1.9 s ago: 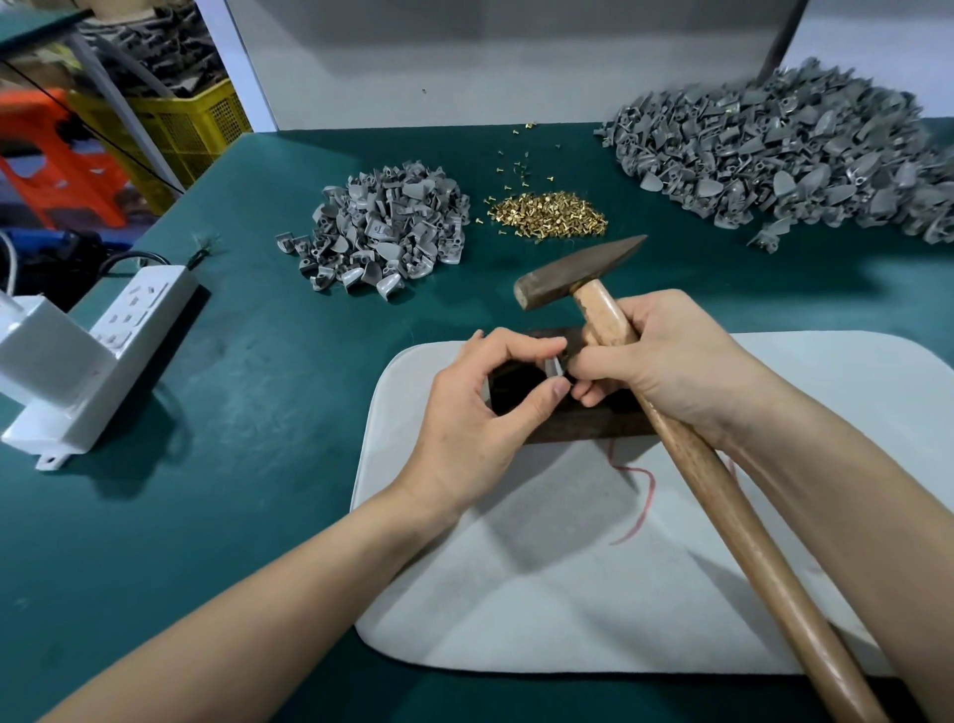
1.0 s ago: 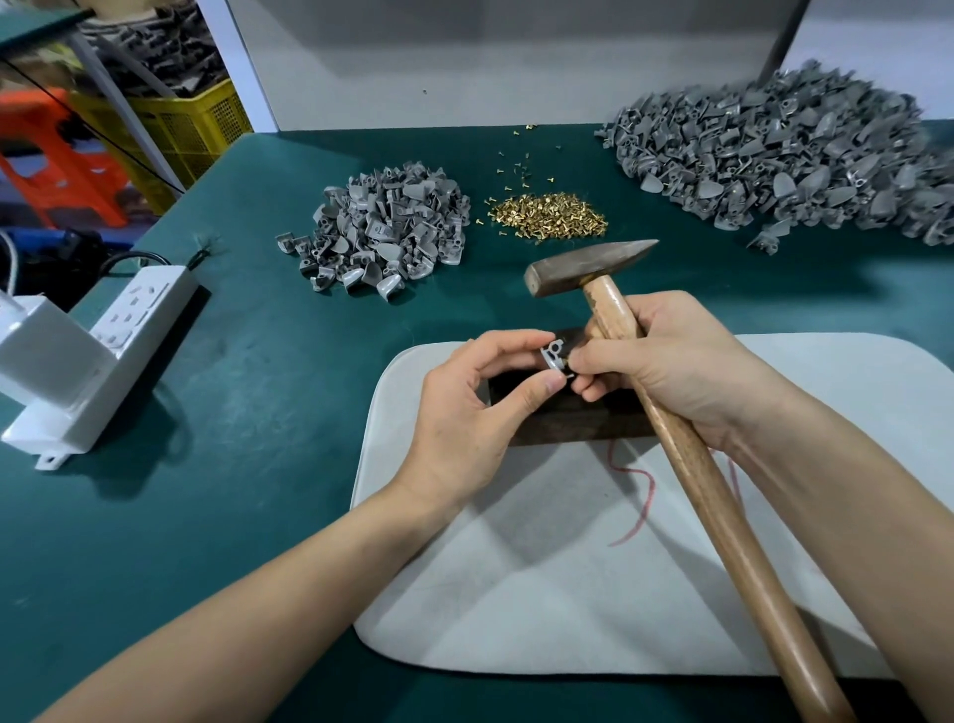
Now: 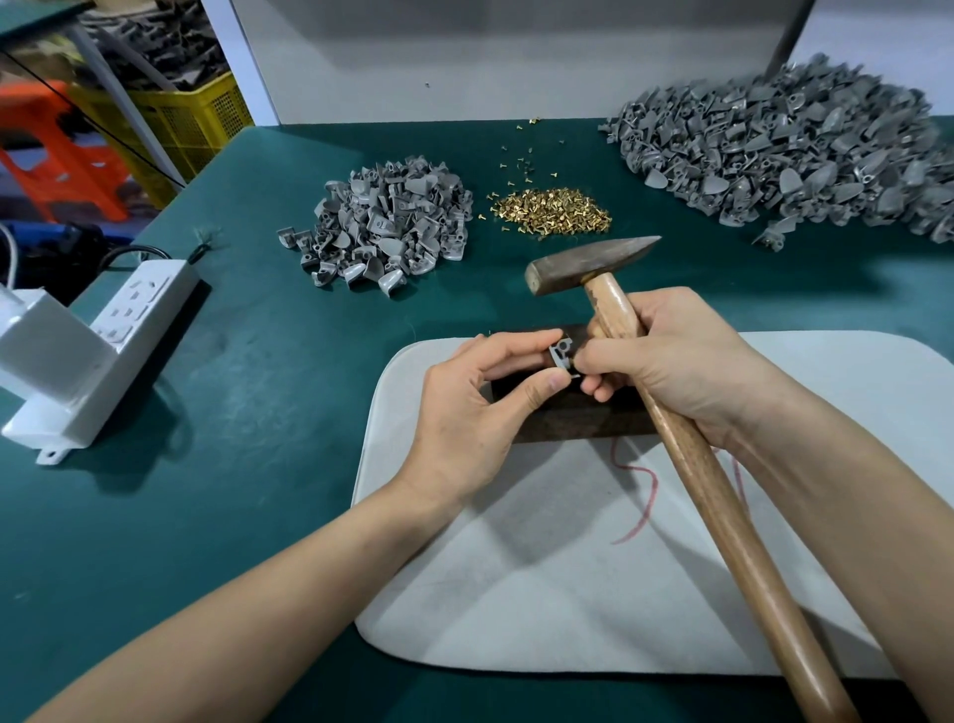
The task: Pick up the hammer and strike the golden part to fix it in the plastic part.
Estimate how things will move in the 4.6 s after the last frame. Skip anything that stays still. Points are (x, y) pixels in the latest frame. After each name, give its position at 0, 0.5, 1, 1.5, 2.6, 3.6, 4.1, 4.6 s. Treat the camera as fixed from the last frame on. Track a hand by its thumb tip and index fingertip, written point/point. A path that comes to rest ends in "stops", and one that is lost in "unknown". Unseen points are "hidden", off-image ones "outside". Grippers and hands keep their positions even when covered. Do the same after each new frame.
wooden-handled hammer: (686, 444) (687, 445) (687, 446) (686, 446) (697, 448) (803, 446) (775, 451) (749, 461)
small golden pin: hidden hidden hidden hidden (572, 364) (551, 359) stops
left hand: (564, 373)/(562, 328) (562, 371)/(559, 330) (560, 372)/(559, 334) (559, 373)/(559, 335) (557, 368)/(558, 334) (538, 367)/(541, 359) stops
right hand: (565, 361)/(590, 356) (563, 362)/(589, 353) (560, 362)/(590, 352) (565, 364)/(589, 355) (564, 358)/(583, 362) (612, 315)/(656, 343) (587, 264)/(622, 345) (582, 284)/(615, 360)

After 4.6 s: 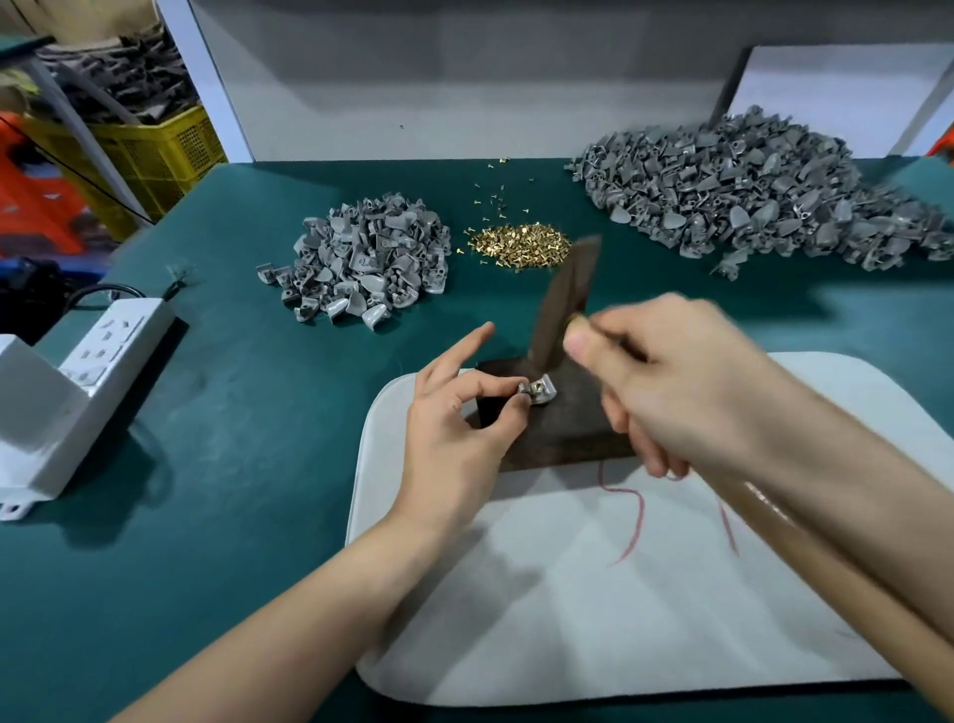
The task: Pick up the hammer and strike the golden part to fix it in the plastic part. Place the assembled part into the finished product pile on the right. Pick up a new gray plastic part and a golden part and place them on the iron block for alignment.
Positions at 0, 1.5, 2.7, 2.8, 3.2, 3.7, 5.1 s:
wooden-handled hammer: (730, 480) (738, 441) (706, 428) (704, 430) (704, 432) (698, 447) (727, 498)
left hand: (522, 394)/(531, 388) (521, 388)/(531, 385) (522, 226)/(525, 230) (499, 224)/(505, 222) (408, 273)/(419, 278) (420, 246)/(426, 258) (558, 361)/(557, 347)
right hand: (567, 319)/(602, 390) (641, 303)/(600, 334) (664, 306)/(631, 313) (663, 306)/(631, 313) (663, 304)/(630, 313) (645, 324)/(622, 324) (564, 390)/(573, 392)

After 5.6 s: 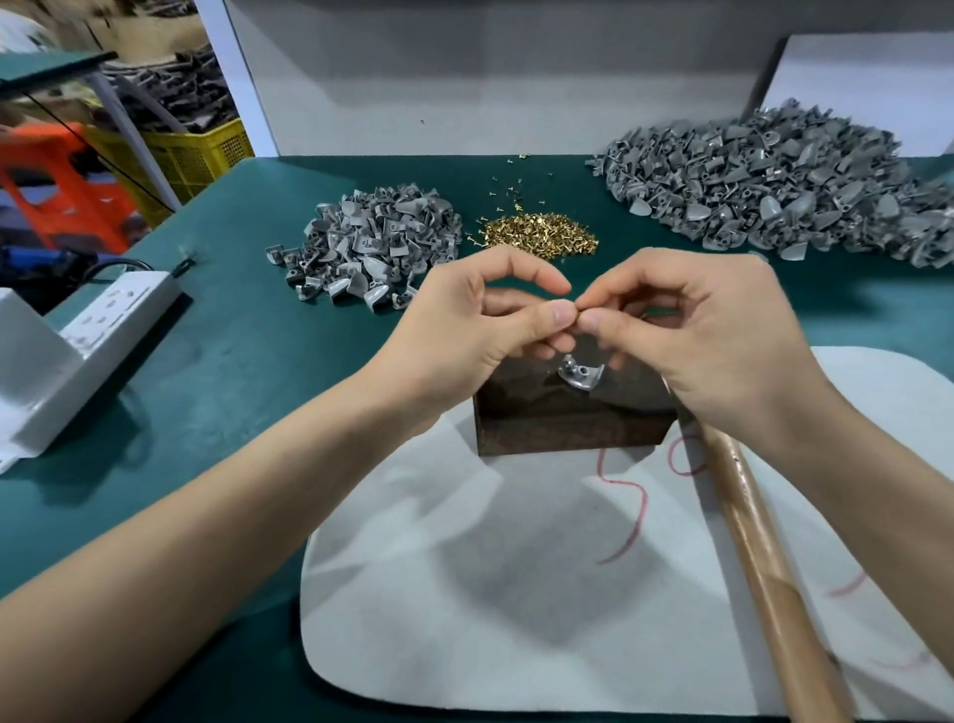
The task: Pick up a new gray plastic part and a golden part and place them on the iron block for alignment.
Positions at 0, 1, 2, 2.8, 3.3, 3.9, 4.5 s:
gray plastic part: (581, 374) (575, 344) (571, 343) (571, 345) (562, 346) (565, 347) (573, 347)
left hand: (566, 316)/(562, 292) (582, 363)/(586, 331) (571, 365)/(574, 333) (575, 368)/(575, 339) (574, 373)/(553, 345) (578, 378)/(558, 348) (588, 366)/(578, 339)
right hand: (575, 314)/(578, 313) (574, 357)/(584, 362) (572, 350)/(580, 358) (575, 341)/(584, 349) (567, 341)/(570, 353) (575, 350)/(576, 358) (575, 356)/(580, 362)

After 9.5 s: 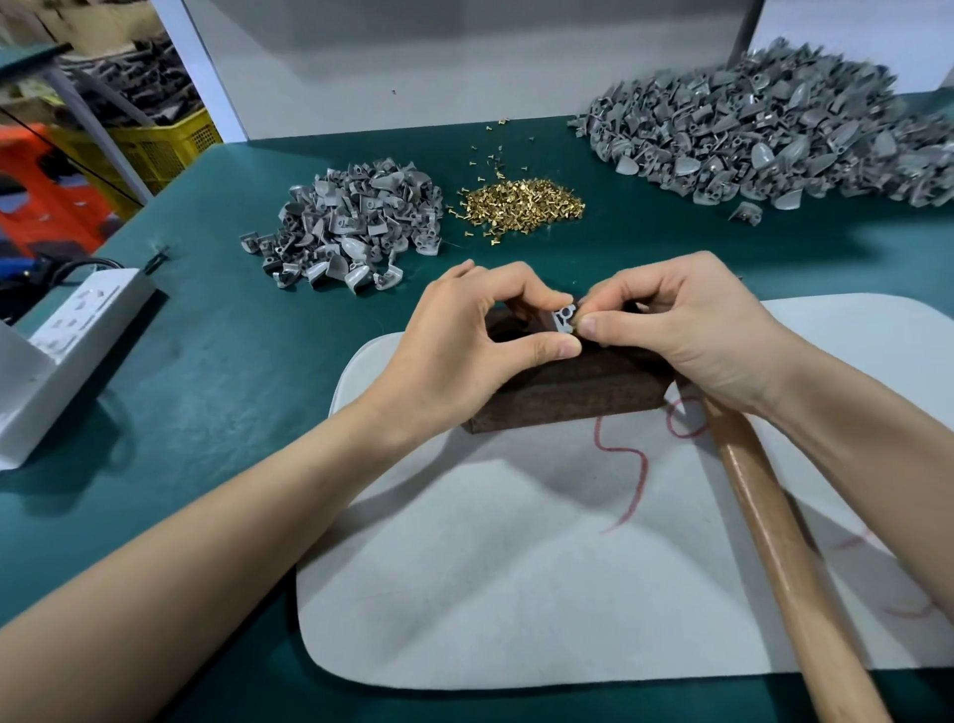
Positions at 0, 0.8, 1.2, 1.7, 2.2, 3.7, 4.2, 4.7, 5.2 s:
right hand: (570, 330)/(575, 336) (566, 341)/(581, 341) (571, 340)/(584, 339) (570, 342)/(579, 340) (571, 338)/(576, 340) (574, 336)/(586, 342) (569, 339)/(580, 342) (568, 330)/(575, 338) (582, 305)/(590, 317)

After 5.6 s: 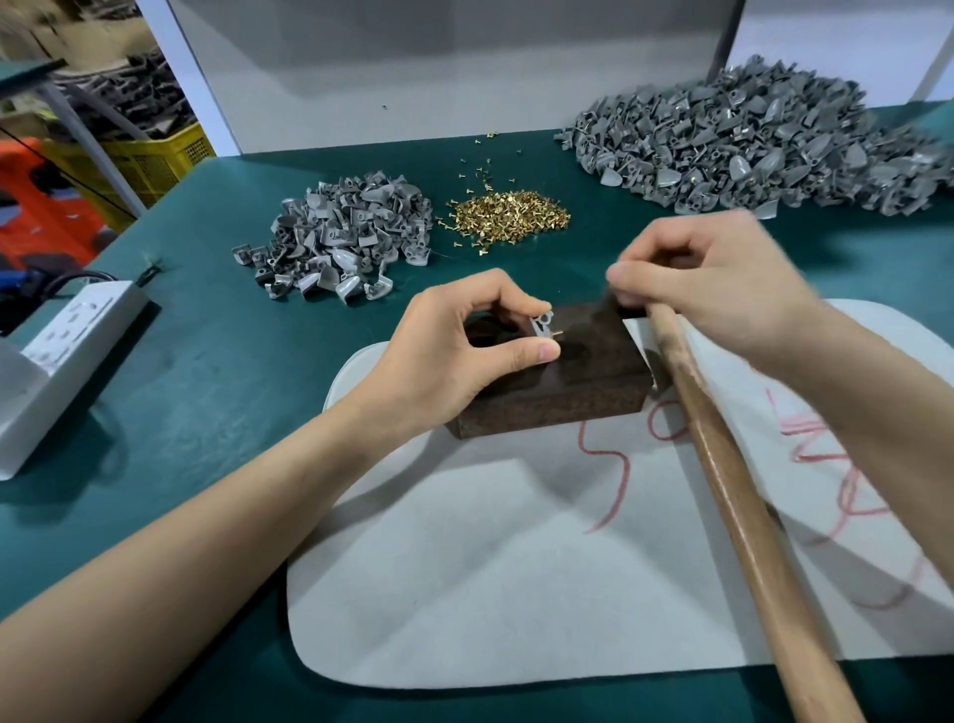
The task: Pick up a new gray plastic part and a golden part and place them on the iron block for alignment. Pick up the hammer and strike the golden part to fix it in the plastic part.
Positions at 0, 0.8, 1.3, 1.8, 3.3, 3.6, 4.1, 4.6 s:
wooden-handled hammer: (717, 450) (909, 367) (770, 447) (684, 487) (718, 436) (673, 460) (702, 391) (659, 418)
gray plastic part: (543, 323) (507, 346) (512, 344) (514, 349) (515, 343) (515, 348) (512, 356) (485, 332)
small golden pin: (556, 332) (507, 341) (508, 339) hidden (512, 338) (512, 341) (511, 346) (485, 324)
left hand: (560, 349)/(543, 322) (491, 357)/(501, 330) (492, 352)/(485, 354) (490, 357)/(483, 357) (496, 350)/(489, 353) (496, 355)/(488, 353) (489, 355)/(488, 361) (465, 340)/(460, 337)
right hand: (599, 275)/(613, 287) (670, 242)/(702, 254) (573, 266)/(606, 307) (544, 304)/(574, 349) (543, 263)/(562, 309) (538, 287)/(549, 323) (609, 260)/(572, 303) (563, 311)/(583, 342)

